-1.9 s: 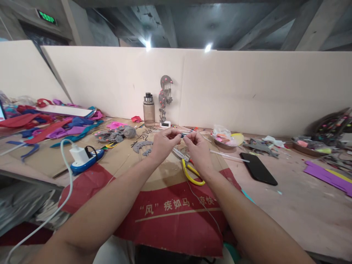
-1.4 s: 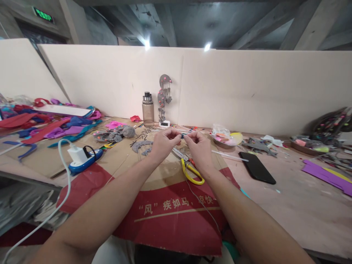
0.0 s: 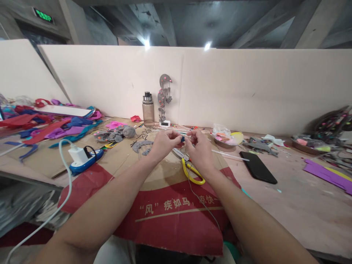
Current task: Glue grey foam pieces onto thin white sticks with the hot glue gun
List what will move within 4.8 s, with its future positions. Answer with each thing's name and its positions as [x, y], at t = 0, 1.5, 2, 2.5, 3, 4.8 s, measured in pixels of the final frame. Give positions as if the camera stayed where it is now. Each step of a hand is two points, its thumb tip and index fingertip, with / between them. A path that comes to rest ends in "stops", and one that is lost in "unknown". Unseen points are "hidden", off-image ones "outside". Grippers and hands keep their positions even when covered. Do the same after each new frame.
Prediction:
small teal piece on a thin stem: [183, 139] [183, 138] [186, 138] [183, 140] [184, 140] [167, 123]
left hand: [185, 137]/[183, 139] [183, 136]/[182, 138] [185, 136]/[186, 137] [181, 139]/[181, 141] [182, 139]/[181, 141] [164, 122]/[166, 122]
right hand: [187, 139]/[187, 137] [187, 137]/[191, 140] [190, 138]/[191, 141] [186, 140]/[186, 141] [187, 139]/[187, 141] [200, 141]/[201, 139]

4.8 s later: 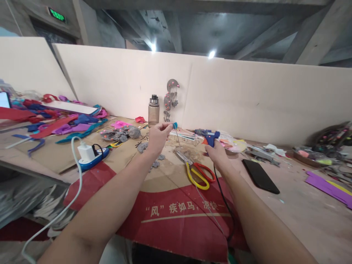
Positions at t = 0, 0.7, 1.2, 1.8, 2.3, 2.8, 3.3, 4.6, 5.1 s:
small teal piece on a thin stem: [175, 126] [177, 126] [177, 127] [177, 128] [177, 127] [183, 132] [187, 137] [191, 142] [192, 146]
blue hot glue gun: [211, 138] [199, 134] [199, 134] [198, 134] [200, 134] [203, 149] [212, 154] hidden hidden
left hand: [173, 125]/[173, 126] [174, 127]/[174, 127] [175, 127]/[175, 127] [175, 127]/[175, 128] [176, 127]/[175, 127] [181, 131]/[180, 133] [183, 137]/[184, 138] [191, 142]/[189, 144] [191, 140]/[190, 144]
right hand: [205, 146]/[206, 144] [193, 143]/[193, 138] [193, 143]/[192, 141] [192, 144]/[193, 138] [194, 142]/[194, 140] [201, 153]/[208, 154] [187, 143]/[193, 141] [195, 141]/[194, 143] [196, 144]/[195, 146]

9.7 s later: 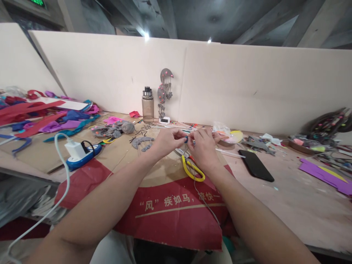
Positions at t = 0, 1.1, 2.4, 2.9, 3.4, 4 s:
small teal piece on a thin stem: [186, 139] [187, 139] [180, 133] [173, 127] [169, 124] [171, 125]
left hand: [185, 140]/[188, 139] [185, 141]/[188, 142] [183, 132]/[180, 132] [175, 126]/[172, 127] [172, 122]/[168, 123] [172, 124]/[170, 123]

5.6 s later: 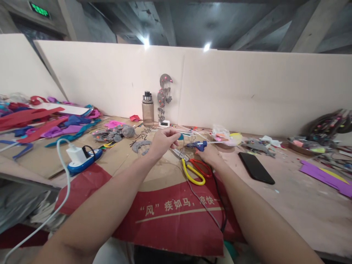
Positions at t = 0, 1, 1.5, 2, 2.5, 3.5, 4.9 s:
small teal piece on a thin stem: [181, 137] [186, 143] [183, 147] [182, 150] [182, 150] [181, 147] [183, 148]
left hand: [181, 135]/[180, 137] [186, 142]/[187, 143] [181, 144]/[183, 147] [183, 146]/[182, 147] [183, 147]/[183, 149] [181, 143]/[181, 146] [185, 144]/[183, 147]

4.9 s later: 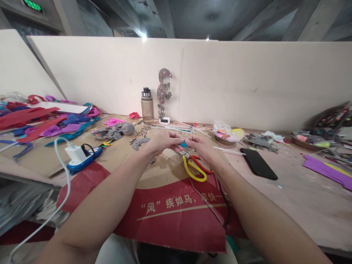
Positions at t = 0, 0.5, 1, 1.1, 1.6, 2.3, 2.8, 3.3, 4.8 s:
small teal piece on a thin stem: [184, 145] [181, 141] [179, 137] [178, 136] [171, 133] [175, 133] [174, 131] stops
blue hot glue gun: hidden hidden [200, 145] [199, 143] [197, 129] [192, 139] stops
left hand: [186, 141]/[184, 143] [183, 138]/[181, 140] [181, 136]/[180, 137] [178, 136]/[178, 137] [172, 132]/[172, 134] [175, 134]/[175, 134] [175, 132]/[175, 133] [176, 132]/[175, 133] [177, 129]/[175, 132]
right hand: [185, 141]/[188, 144] [192, 134]/[194, 140] [200, 150]/[200, 149] unknown

